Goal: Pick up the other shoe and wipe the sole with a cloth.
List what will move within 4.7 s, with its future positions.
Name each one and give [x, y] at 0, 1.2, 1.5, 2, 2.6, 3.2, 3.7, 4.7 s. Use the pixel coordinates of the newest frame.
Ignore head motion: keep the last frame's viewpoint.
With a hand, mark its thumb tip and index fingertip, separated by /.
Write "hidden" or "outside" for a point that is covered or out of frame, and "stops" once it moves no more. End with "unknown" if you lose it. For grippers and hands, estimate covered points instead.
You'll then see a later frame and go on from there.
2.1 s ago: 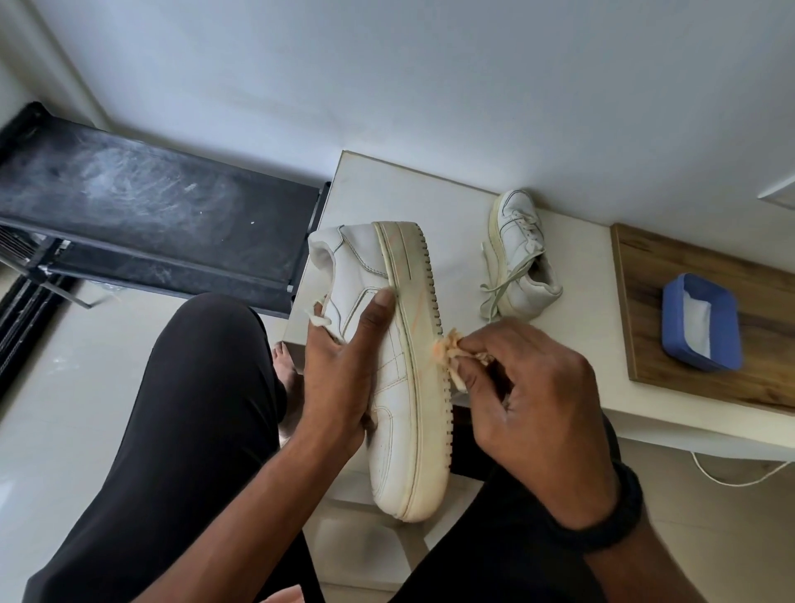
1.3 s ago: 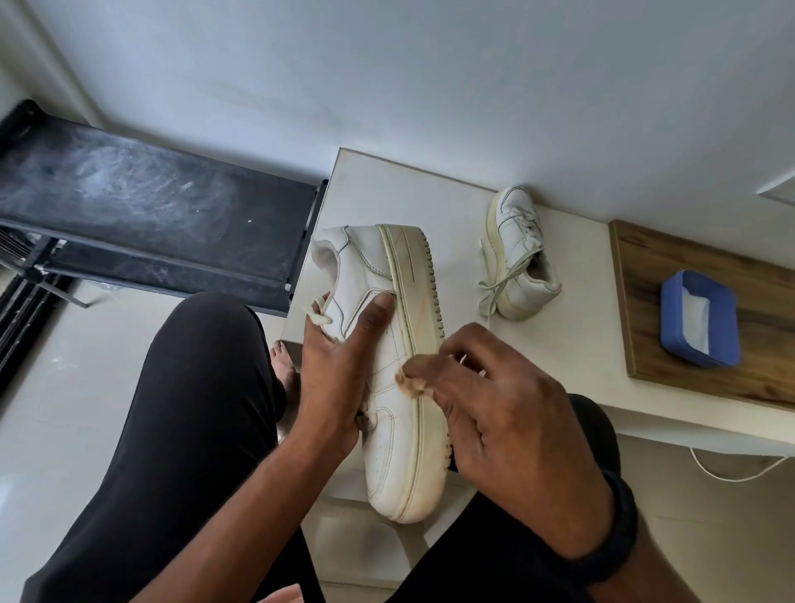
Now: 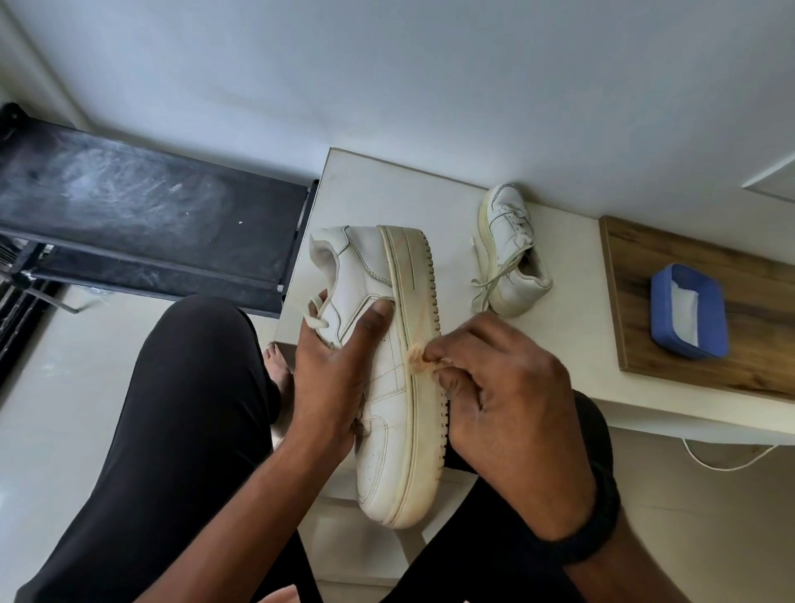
small crumpled stained cloth: [421, 361] [415, 375] [392, 401] [402, 381] [400, 378] [397, 391] [428, 349] [401, 367]
left hand: [386, 309]/[369, 294] [393, 314]/[382, 303] [394, 318]/[383, 309] [390, 315]/[383, 305] [389, 314]/[383, 302] [394, 318]/[389, 312] [398, 320]/[389, 306] [403, 323]/[381, 315]
right hand: [439, 372]/[425, 350] [429, 379]/[414, 360] [413, 401]/[393, 389] [423, 384]/[405, 368] [421, 377]/[405, 366] [425, 379]/[404, 379] [452, 341]/[433, 332] [431, 361]/[409, 352]

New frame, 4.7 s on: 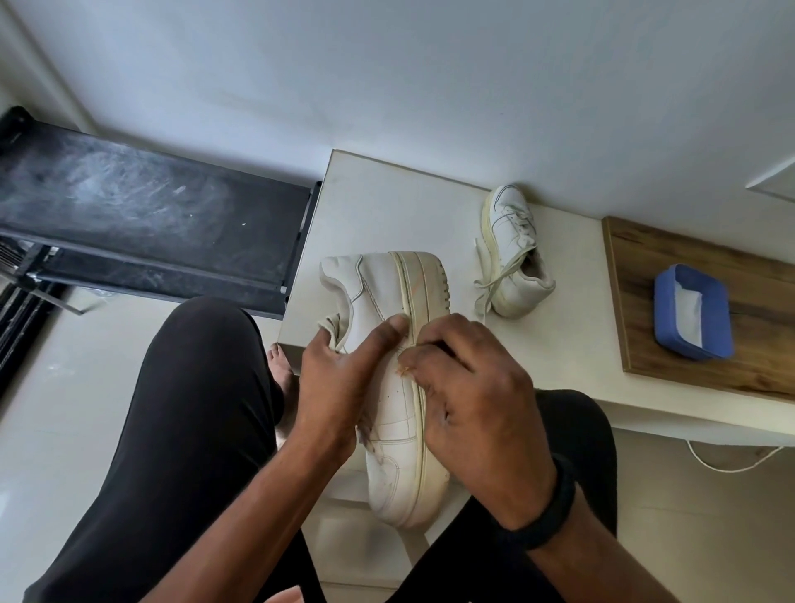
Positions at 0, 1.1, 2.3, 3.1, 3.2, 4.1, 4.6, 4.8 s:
white sneaker: [395, 382] [404, 371] [403, 341] [403, 323] [405, 323] [429, 330] [439, 340] [436, 343]
small crumpled stained cloth: [405, 368] [432, 307] [461, 286] [443, 318] [447, 322] [487, 297] [522, 300] [518, 320]
left hand: [407, 325]/[384, 316] [409, 329]/[392, 305] [429, 344]/[386, 294] [432, 353]/[387, 284] [435, 354]/[390, 283] [457, 374]/[411, 300] [438, 376]/[423, 311] [447, 371]/[431, 314]
right hand: [435, 362]/[413, 353] [450, 307]/[444, 302] [469, 286]/[471, 276] [463, 316]/[460, 307] [465, 321]/[460, 314] [489, 294]/[488, 287] [525, 295]/[519, 289] [522, 315]/[516, 309]

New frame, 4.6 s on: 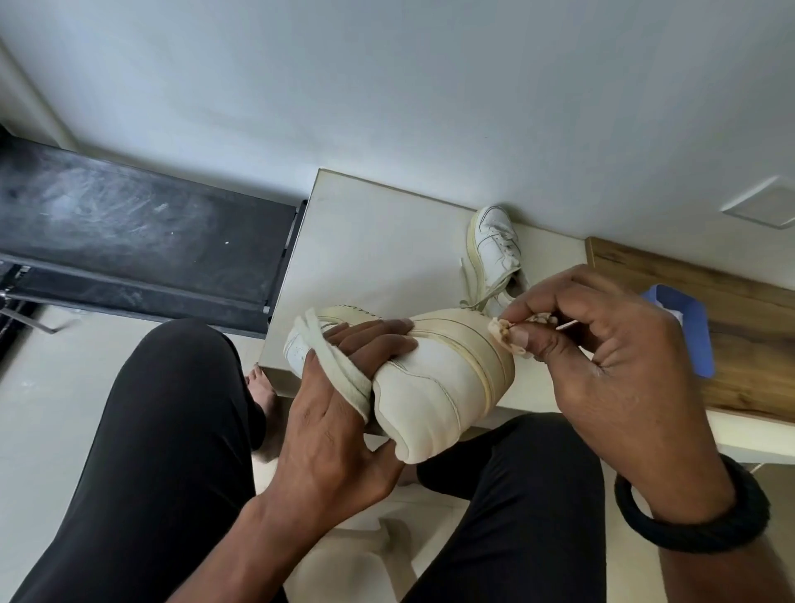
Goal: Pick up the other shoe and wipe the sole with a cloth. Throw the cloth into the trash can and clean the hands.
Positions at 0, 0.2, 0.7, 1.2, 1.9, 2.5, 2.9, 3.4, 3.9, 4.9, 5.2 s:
white sneaker: [420, 373] [416, 378] [402, 372] [384, 352] [395, 366] [393, 293] [396, 237] [406, 235] [411, 247] stops
small crumpled stained cloth: [504, 332] [500, 353] [500, 359] [485, 355] [467, 364] [470, 336] [425, 310] [415, 306] [444, 267] outside outside
left hand: [420, 408]/[404, 342] [429, 405]/[412, 345] [436, 416]/[429, 358] [422, 399]/[441, 364] [435, 407]/[468, 391] [415, 336]/[439, 322] [383, 266]/[417, 272] [379, 252]/[431, 250] [415, 274]/[433, 259] outside/[792, 581] outside
right hand: [507, 326]/[501, 321] [504, 349]/[497, 342] [493, 357]/[491, 354] [481, 355]/[471, 350] [458, 349]/[450, 353] [478, 329]/[460, 315] [431, 298]/[421, 284] [418, 302]/[413, 289] [447, 274]/[451, 264] outside outside

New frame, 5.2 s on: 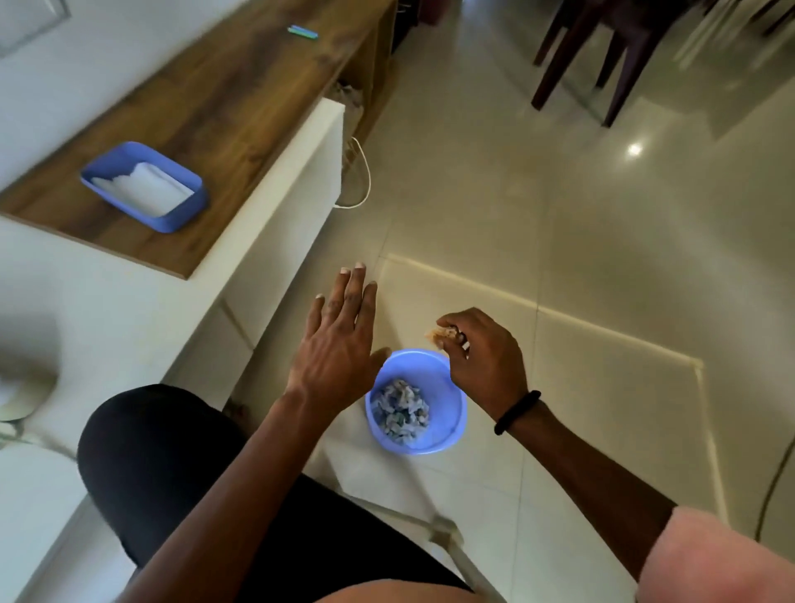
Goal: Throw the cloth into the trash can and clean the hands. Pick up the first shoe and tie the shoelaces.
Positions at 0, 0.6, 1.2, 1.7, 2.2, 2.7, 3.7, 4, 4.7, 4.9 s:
left hand: [388, 346]/[367, 278] [400, 362]/[384, 294] [366, 344]/[343, 269] [65, 329]/outside unknown
right hand: [447, 339]/[441, 326] [453, 369]/[458, 337] [416, 337]/[452, 266] [123, 294]/[104, 153] outside unknown

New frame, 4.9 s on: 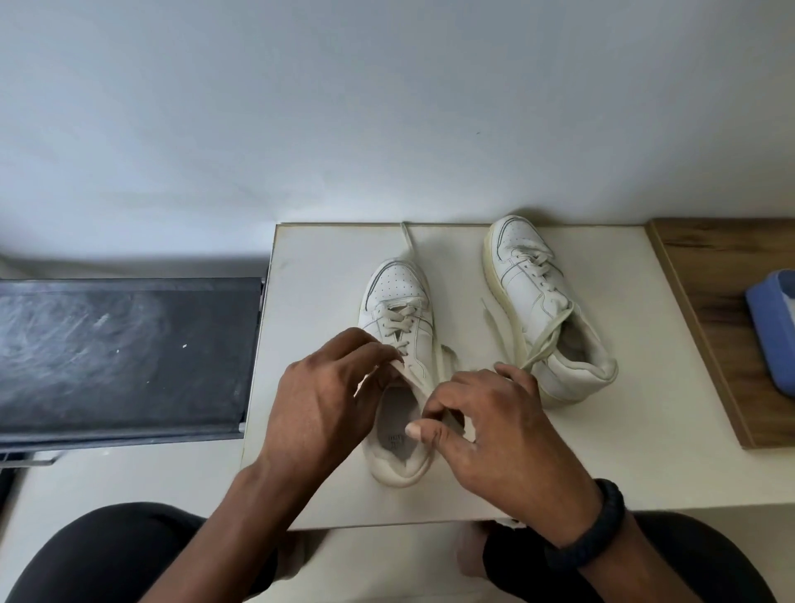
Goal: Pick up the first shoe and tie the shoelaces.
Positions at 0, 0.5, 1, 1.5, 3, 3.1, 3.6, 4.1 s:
white sneaker: [400, 367] [397, 380] [367, 381] [367, 370] [367, 403] [368, 403] [371, 415] [373, 411]
left hand: [390, 367]/[399, 358] [306, 322]/[330, 338] [280, 326]/[279, 356] [367, 428]/[398, 434] [348, 405]/[343, 409] [342, 410]/[341, 412] [385, 395]/[383, 398] [371, 368]/[380, 366]
right hand: [410, 420]/[425, 427] [536, 343]/[517, 294] [736, 269]/[722, 248] [734, 279]/[726, 260] [408, 409]/[403, 399] [413, 403]/[418, 403] [399, 341]/[408, 347] [397, 380]/[413, 380]

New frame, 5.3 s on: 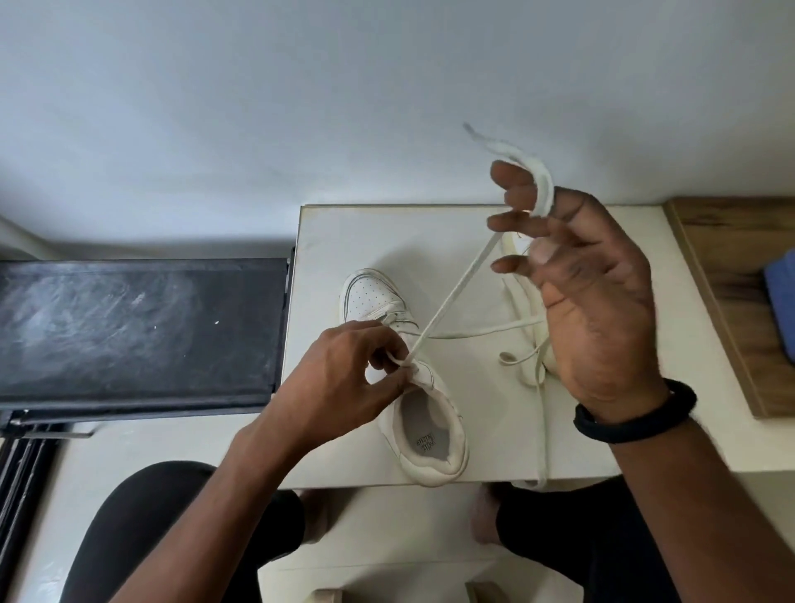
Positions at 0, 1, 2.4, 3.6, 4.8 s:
left hand: [414, 368]/[405, 364] [396, 354]/[393, 359] [407, 352]/[408, 342] [388, 345]/[388, 355] [395, 346]/[392, 361]
right hand: [532, 239]/[513, 199] [423, 336]/[421, 309] [418, 359]/[407, 368] [546, 284]/[539, 310] [399, 369]/[413, 367]

